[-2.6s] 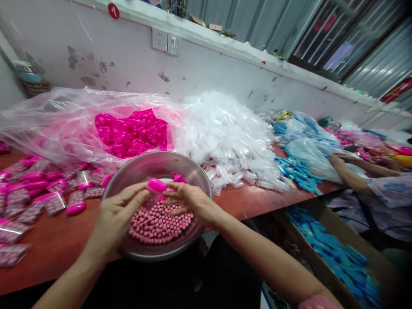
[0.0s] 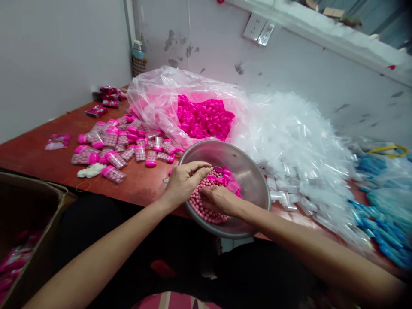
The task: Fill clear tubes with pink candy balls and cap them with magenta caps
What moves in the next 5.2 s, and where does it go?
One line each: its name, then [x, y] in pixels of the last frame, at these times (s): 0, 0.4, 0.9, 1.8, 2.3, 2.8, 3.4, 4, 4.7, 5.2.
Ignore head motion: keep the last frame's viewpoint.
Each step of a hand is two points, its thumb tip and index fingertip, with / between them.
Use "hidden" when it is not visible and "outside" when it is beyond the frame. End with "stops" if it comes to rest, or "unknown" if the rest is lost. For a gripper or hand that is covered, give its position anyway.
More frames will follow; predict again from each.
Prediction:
clear plastic tube: [206, 196] [218, 181] [216, 171] [217, 173] [213, 182] [219, 174] [221, 175] [224, 180] [225, 193] [227, 187]
magenta flip cap: hidden hidden hidden [231, 166] [228, 180] [238, 165] [232, 181] [235, 185] [238, 193] [241, 185]
left hand: [209, 169]/[212, 166] [210, 176]/[213, 163] [220, 176]/[222, 169] [219, 177]/[221, 171] [216, 181]/[223, 179] [225, 174]/[226, 173] [226, 175]/[227, 175] [226, 180]/[230, 178] [230, 191]/[236, 188] [227, 185]/[235, 177]
right hand: [204, 202]/[205, 199] [219, 189]/[214, 178] [231, 176]/[229, 173] [230, 166]/[229, 166] [230, 183]/[226, 177] [234, 164]/[230, 164] [238, 180]/[236, 178] [237, 188]/[235, 182] [234, 198]/[239, 197] [257, 181]/[241, 173]

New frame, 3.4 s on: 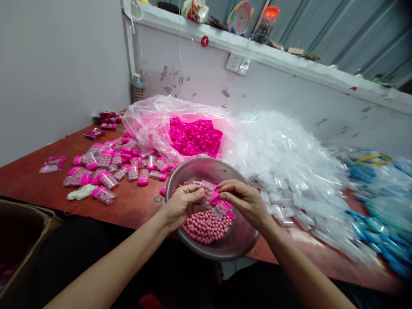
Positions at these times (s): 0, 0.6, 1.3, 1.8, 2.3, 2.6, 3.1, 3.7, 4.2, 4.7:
clear plastic tube: [205, 192] [210, 197] [210, 211] [211, 204] [210, 206] [165, 150] hidden hidden hidden hidden
magenta flip cap: [217, 198] [220, 202] [222, 210] [223, 201] [217, 201] [173, 146] hidden hidden hidden hidden
clear plastic tube: [219, 211] [219, 211] [219, 211] [219, 211] [219, 211] [219, 211] [216, 204] [203, 192] [200, 193] [199, 194]
left hand: [209, 192]/[212, 192] [211, 197]/[215, 194] [215, 208]/[221, 205] [211, 202]/[218, 194] [209, 201]/[216, 195] [172, 154]/[168, 142] [196, 191]/[199, 179] [210, 189]/[210, 189] [194, 182]/[194, 176] [187, 182]/[189, 176]
right hand: [221, 196]/[220, 195] [222, 205]/[221, 198] [218, 216]/[223, 214] [236, 197]/[224, 189] [218, 190]/[204, 192] [233, 183]/[225, 180] [219, 205]/[218, 201] [214, 196]/[207, 184] [221, 185]/[219, 187] [203, 199]/[197, 193]

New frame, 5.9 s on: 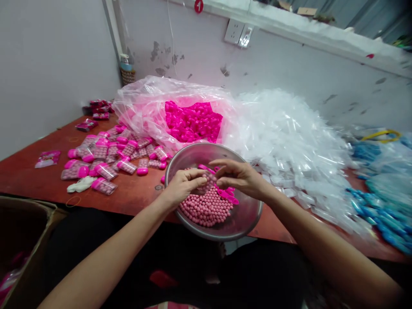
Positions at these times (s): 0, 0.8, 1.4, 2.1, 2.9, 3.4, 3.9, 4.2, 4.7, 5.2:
clear plastic tube: [207, 181] [195, 179] [197, 190] [201, 189] [202, 186] [216, 193] hidden hidden hidden hidden
magenta flip cap: hidden [225, 169] [210, 189] [215, 182] [215, 180] [217, 188] hidden hidden hidden hidden
clear plastic tube: hidden hidden hidden hidden hidden hidden hidden [286, 191] [222, 180] [199, 174]
left hand: [209, 180]/[212, 175] [207, 180]/[211, 178] [205, 189]/[214, 188] [205, 180]/[215, 177] [206, 183]/[214, 176] [210, 191]/[214, 182] [180, 155]/[178, 146] [205, 180]/[206, 165] [223, 177]/[224, 169] [197, 175]/[199, 173]
right hand: [219, 181]/[212, 170] [226, 170]/[222, 161] [217, 196]/[209, 189] [227, 191]/[217, 177] [223, 177]/[212, 175] [219, 186]/[206, 185] [290, 198]/[278, 182] [282, 195]/[282, 183] [222, 196]/[213, 172] [204, 178]/[199, 164]

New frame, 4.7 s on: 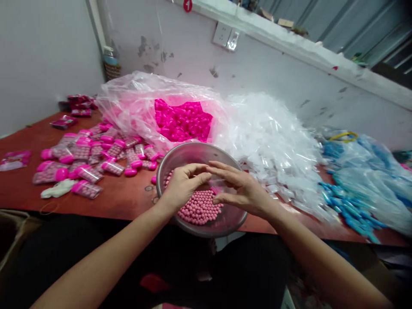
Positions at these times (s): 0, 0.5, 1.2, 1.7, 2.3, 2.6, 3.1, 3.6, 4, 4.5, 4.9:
clear plastic tube: [214, 178] [191, 173] [191, 177] [191, 181] [196, 182] [197, 181] [202, 182] [196, 182] [200, 190] [195, 181] [203, 191]
magenta flip cap: hidden hidden hidden hidden hidden [216, 187] [211, 180] [213, 174] [207, 187] [205, 175] [208, 183]
left hand: [215, 175]/[216, 167] [190, 174]/[191, 172] [174, 167]/[178, 162] [189, 181]/[198, 176] [200, 182]/[202, 177] [201, 180]/[201, 176] [204, 181]/[209, 180] [200, 181]/[208, 181] [202, 191]/[210, 185] [195, 174]/[201, 168] [200, 185]/[208, 179]
right hand: [214, 193]/[206, 170] [196, 177]/[191, 163] [190, 185]/[183, 183] [195, 188]/[191, 175] [247, 177]/[242, 173] [222, 191]/[220, 191] [213, 183]/[210, 178] [214, 175]/[212, 166] [212, 194]/[203, 187] [222, 186]/[214, 173] [212, 180]/[202, 180]

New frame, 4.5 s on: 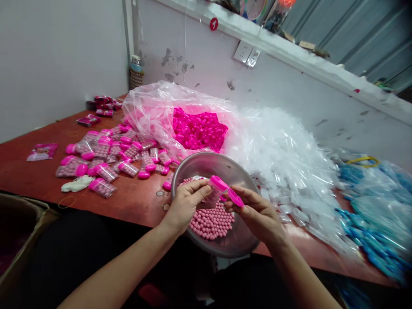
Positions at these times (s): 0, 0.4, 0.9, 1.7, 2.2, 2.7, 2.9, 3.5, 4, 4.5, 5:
clear plastic tube: [213, 194] [221, 205] [220, 203] hidden hidden hidden hidden hidden hidden hidden hidden
magenta flip cap: [225, 189] [227, 197] [224, 196] hidden hidden hidden hidden hidden hidden hidden hidden
clear plastic tube: hidden hidden hidden [253, 191] [219, 188] [219, 187] [228, 198] [227, 206] [229, 202] [223, 200] [215, 196]
left hand: [215, 187]/[220, 181] [219, 199]/[227, 193] [217, 198]/[223, 193] [213, 182]/[213, 171] [212, 187]/[214, 179] [205, 182]/[208, 176] [207, 183]/[209, 177] [207, 185]/[212, 179] [208, 187]/[213, 180] [207, 186]/[213, 181] [217, 201]/[224, 192]
right hand: [242, 202]/[234, 187] [232, 195]/[220, 193] [225, 190]/[212, 193] [259, 197]/[255, 196] [225, 188]/[218, 181] [226, 191]/[222, 185] [235, 199]/[229, 196] [231, 217]/[233, 217] [234, 203]/[233, 204] [218, 209]/[217, 210] [217, 213]/[215, 205]

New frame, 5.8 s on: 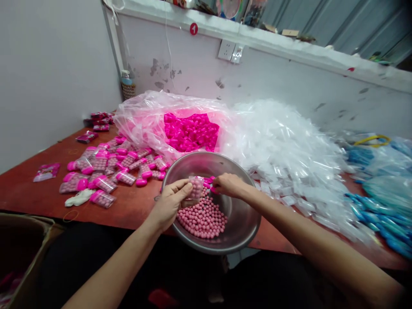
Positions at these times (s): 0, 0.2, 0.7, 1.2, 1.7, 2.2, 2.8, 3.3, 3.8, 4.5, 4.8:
clear plastic tube: [192, 190] [196, 188] [196, 186] [206, 200] [206, 204] [207, 201] [209, 206] hidden hidden [154, 174] [154, 174]
magenta flip cap: [209, 183] [212, 182] [209, 182] [220, 183] [213, 199] [216, 194] [214, 199] hidden hidden [161, 175] [161, 175]
clear plastic tube: hidden hidden hidden hidden hidden hidden hidden hidden [289, 209] [219, 195] [207, 192]
left hand: [196, 184]/[200, 184] [185, 173]/[200, 183] [202, 189]/[204, 184] [209, 197]/[215, 192] [206, 204]/[214, 198] [205, 195]/[212, 187] [207, 200]/[214, 195] unknown
right hand: [216, 189]/[216, 188] [214, 189]/[213, 185] [215, 186]/[213, 187] [222, 185]/[218, 180] [213, 207]/[207, 200] [222, 201]/[209, 188] [218, 195]/[205, 197] [257, 192]/[232, 182] [299, 214]/[285, 204] [231, 198]/[226, 197] [211, 201]/[211, 204]

